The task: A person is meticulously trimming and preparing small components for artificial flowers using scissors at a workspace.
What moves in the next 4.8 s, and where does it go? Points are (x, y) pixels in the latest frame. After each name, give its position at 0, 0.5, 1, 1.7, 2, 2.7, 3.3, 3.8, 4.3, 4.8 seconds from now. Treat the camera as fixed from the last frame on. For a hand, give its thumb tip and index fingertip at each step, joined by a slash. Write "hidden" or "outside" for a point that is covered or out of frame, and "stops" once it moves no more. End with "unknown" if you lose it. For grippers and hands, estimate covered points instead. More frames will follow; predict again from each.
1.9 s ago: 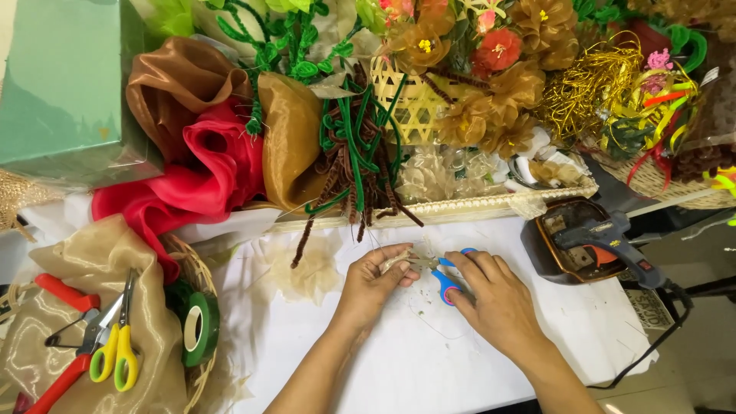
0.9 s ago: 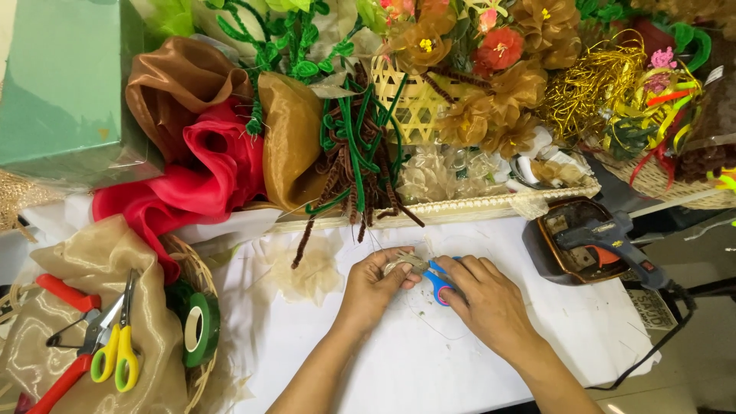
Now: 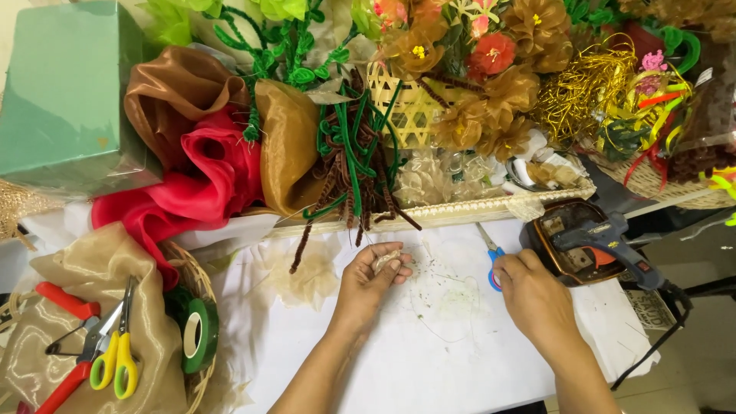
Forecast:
crumpled beige fabric scrap: (389, 261) (389, 263) (401, 256) (402, 251) (402, 257) (410, 258) (403, 261) hidden hidden hidden
left hand: (398, 261)/(401, 247) (400, 264)/(398, 242) (400, 260)/(399, 248) (391, 259)/(390, 247) (398, 260)/(399, 253) (402, 263)/(409, 267) (403, 264)/(404, 281) (378, 250)/(388, 247) (371, 246)/(384, 244) (371, 245)/(384, 247)
right hand: (504, 274)/(501, 273) (410, 252)/(410, 252) (416, 247)/(415, 250) (429, 244)/(410, 241) (413, 256)/(407, 252) (411, 250)/(415, 256) (410, 252)/(413, 260) (492, 180)/(487, 174) (430, 249)/(426, 242) (392, 289)/(394, 271)

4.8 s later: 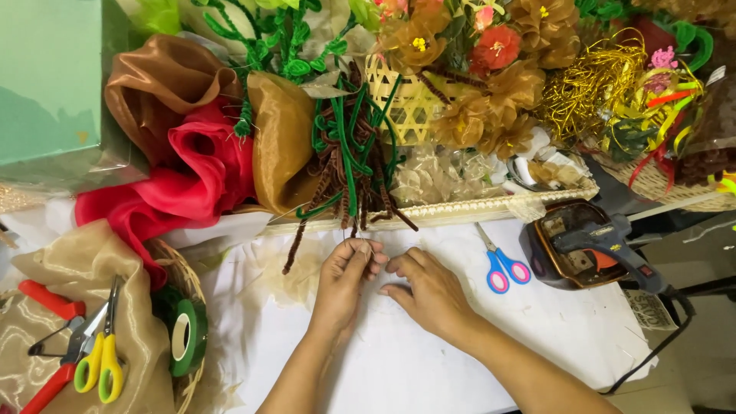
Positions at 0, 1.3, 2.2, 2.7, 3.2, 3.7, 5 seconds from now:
thin wire: (370, 247) (414, 266) (413, 267) (402, 273) (407, 271) (410, 266) (400, 258)
left hand: (366, 245)/(379, 247) (407, 275)/(408, 273) (405, 275)/(411, 277) (403, 277)/(404, 281) (402, 274)/(399, 283) (397, 266)/(412, 278) (386, 256)/(397, 252)
right hand: (387, 289)/(390, 271) (423, 259)/(419, 259) (422, 262)/(418, 259) (406, 280)/(401, 267) (417, 265)/(414, 269) (421, 260)/(420, 267) (414, 274)/(410, 273)

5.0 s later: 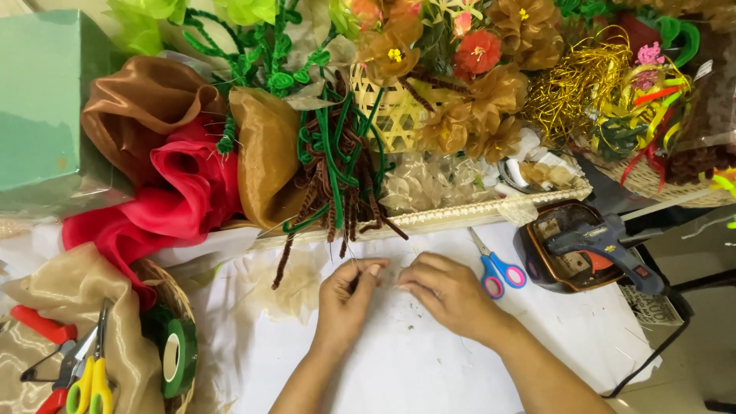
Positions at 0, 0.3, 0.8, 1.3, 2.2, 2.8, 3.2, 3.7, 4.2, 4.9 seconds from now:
thin wire: (390, 269) (400, 272) (406, 277) (394, 278) (396, 282) (397, 283) (400, 280) (398, 282) (401, 277) (409, 272)
left hand: (377, 268)/(387, 263) (385, 273)/(400, 269) (401, 288)/(403, 280) (385, 277)/(393, 274) (398, 287)/(395, 292) (396, 285)/(388, 277) (393, 283)/(402, 288) (385, 290)/(391, 292) (382, 289)/(388, 291) (389, 278)/(403, 276)
right hand: (405, 286)/(401, 284) (418, 274)/(406, 271) (416, 271)/(408, 269) (399, 294)/(395, 291) (407, 279)/(404, 288) (405, 281)/(401, 284) (411, 275)/(405, 277) (406, 281)/(401, 282) (418, 269)/(414, 274) (425, 262)/(420, 269)

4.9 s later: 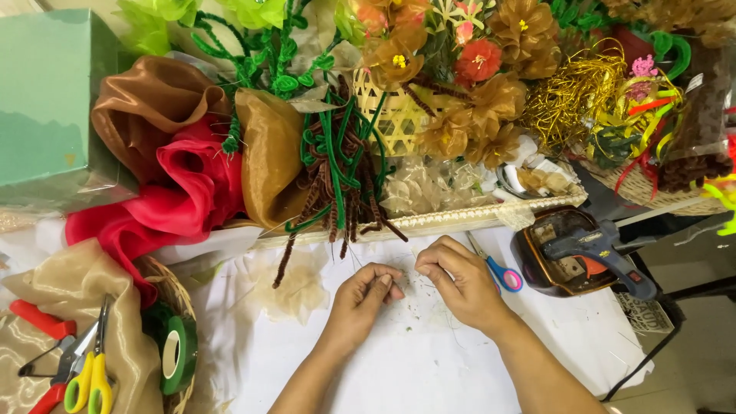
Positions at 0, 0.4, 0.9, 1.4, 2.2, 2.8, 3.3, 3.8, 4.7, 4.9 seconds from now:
thin wire: (408, 273) (408, 273) (408, 271) (392, 280) (398, 284) (395, 285) (397, 283) (402, 278) (448, 275) (459, 249)
left hand: (389, 279)/(402, 277) (394, 281)/(410, 281) (398, 284)/(405, 293) (389, 277)/(394, 274) (398, 289)/(393, 295) (395, 284)/(382, 273) (388, 291)/(395, 292) (380, 288)/(385, 293) (376, 286)/(380, 291) (387, 295)/(388, 302)
right hand: (424, 263)/(420, 269) (419, 264)/(416, 269) (420, 260)/(418, 263) (396, 293)/(393, 291) (408, 278)/(404, 282) (407, 279)/(402, 283) (409, 278)/(405, 284) (422, 277)/(412, 274) (460, 274)/(462, 275) (470, 247)/(467, 248)

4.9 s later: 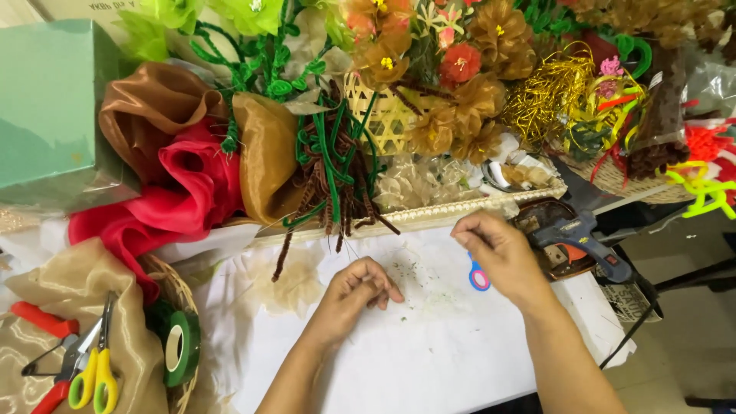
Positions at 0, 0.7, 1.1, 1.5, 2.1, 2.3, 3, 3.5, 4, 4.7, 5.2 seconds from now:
thin wire: (449, 237) (485, 230) (511, 225) hidden hidden hidden hidden hidden hidden (415, 251) hidden
sheer beige fabric petal: hidden hidden hidden hidden hidden hidden hidden (276, 305) (404, 266) (406, 402) (409, 333)
left hand: (382, 282)/(383, 288) (389, 311)/(391, 307) (396, 321)/(402, 321) (392, 305)/(395, 301) (320, 313)/(317, 301) (263, 294)/(251, 297) (264, 294)/(261, 288) (286, 318)/(281, 319) (384, 264)/(385, 261) (406, 386)/(414, 393) (334, 286)/(341, 281)
right hand: (458, 235)/(456, 236) (533, 192)/(537, 191) (545, 205)/(555, 201) (607, 223)/(610, 221) (493, 226)/(491, 230) (476, 231)/(476, 233) (454, 235)/(452, 237) (452, 233)/(446, 237) (453, 251)/(448, 252) (438, 256)/(426, 259) (439, 249)/(424, 244)

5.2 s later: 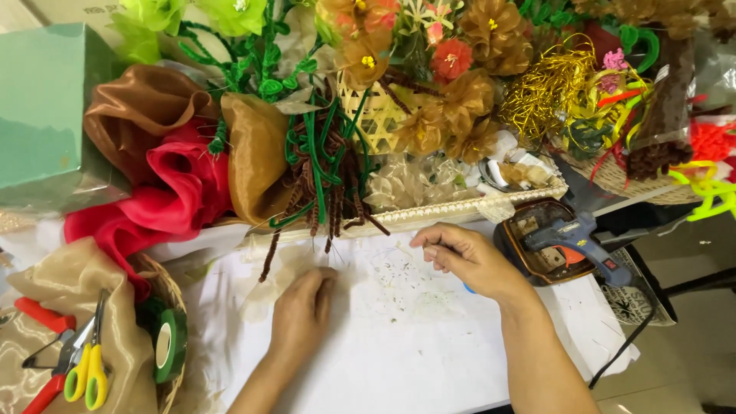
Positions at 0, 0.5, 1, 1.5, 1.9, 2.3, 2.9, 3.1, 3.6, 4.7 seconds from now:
sheer beige fabric petal: (397, 336) (401, 272) (400, 241) (400, 252) (389, 248) (383, 247) (398, 258) (403, 261) (408, 265) (411, 258)
left hand: (326, 286)/(333, 282) (394, 268)/(404, 263) (390, 259)/(394, 239) (406, 272)/(401, 243) (387, 258)/(392, 243) (380, 255)/(379, 242) (387, 260)/(394, 255) (388, 261)/(393, 258) (400, 282)/(390, 257) (274, 287)/(281, 282)
right hand: (431, 251)/(416, 246) (435, 240)/(433, 243) (434, 242)/(421, 224) (419, 246)/(415, 241) (428, 251)/(422, 245) (419, 278)/(416, 275) (411, 275)/(402, 276) (418, 247)/(415, 257) (419, 248)/(411, 249) (419, 246)/(412, 245)

